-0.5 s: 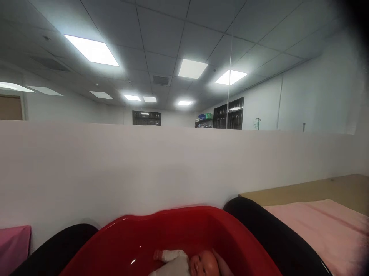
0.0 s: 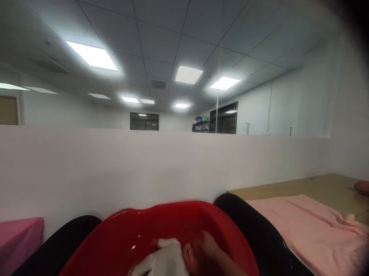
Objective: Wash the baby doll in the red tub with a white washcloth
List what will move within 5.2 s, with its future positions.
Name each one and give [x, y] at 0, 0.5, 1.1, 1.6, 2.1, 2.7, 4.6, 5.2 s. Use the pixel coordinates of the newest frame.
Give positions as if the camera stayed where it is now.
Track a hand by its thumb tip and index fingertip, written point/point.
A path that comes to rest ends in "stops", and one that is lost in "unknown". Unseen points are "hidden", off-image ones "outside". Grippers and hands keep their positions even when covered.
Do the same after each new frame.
white patterned washcloth: hidden outside outside hidden outside outside [191, 243] [193, 242]

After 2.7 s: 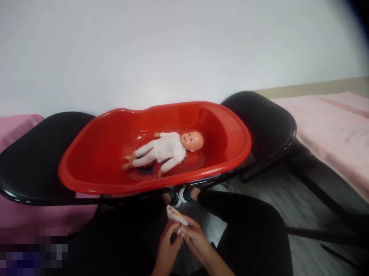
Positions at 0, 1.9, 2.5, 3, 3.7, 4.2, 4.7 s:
white patterned washcloth: [178, 219] [184, 132] [187, 131] [188, 130] [189, 128] [188, 132] hidden
left hand: [181, 232]/[183, 226] [188, 148]/[186, 135] [190, 148]/[189, 133] stops
right hand: [181, 228]/[177, 216] [182, 132]/[182, 137] [184, 129]/[188, 138] unknown

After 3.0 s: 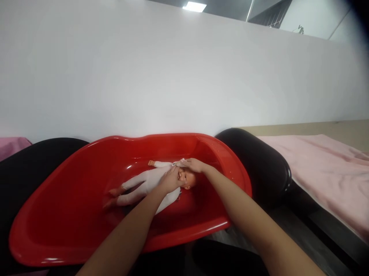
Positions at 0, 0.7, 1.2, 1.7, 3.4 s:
white patterned washcloth: [184, 162] [185, 160] [184, 164] hidden [192, 171]

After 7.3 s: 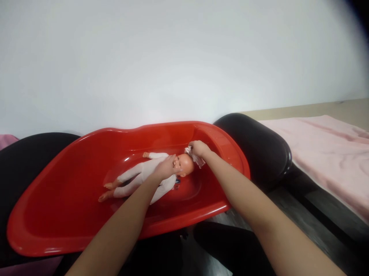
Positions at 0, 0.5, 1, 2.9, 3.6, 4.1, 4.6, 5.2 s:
white patterned washcloth: [195, 156] [196, 143] [191, 153] hidden [190, 180] [183, 182] stops
left hand: [181, 169]/[176, 155] [181, 169]/[176, 155] [181, 170]/[178, 157] [182, 171]/[179, 161] stops
right hand: [191, 151]/[190, 151] [205, 128]/[200, 132] [187, 148]/[189, 151] unknown

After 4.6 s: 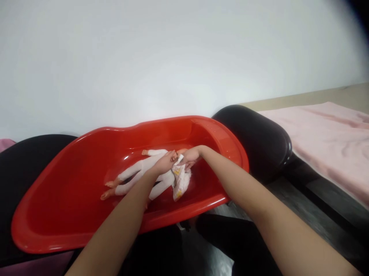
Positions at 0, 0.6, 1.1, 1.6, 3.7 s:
white patterned washcloth: [181, 178] [180, 179] [176, 178] [181, 182] [171, 169]
right hand: [177, 169]/[181, 171] [177, 170]/[180, 170] [173, 169]/[174, 169] [177, 176]/[181, 174] [187, 171]/[179, 153]

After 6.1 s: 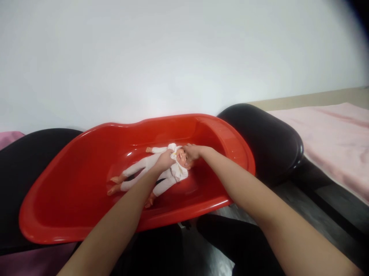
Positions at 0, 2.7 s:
baby doll in white outfit: [157, 165] [158, 172]

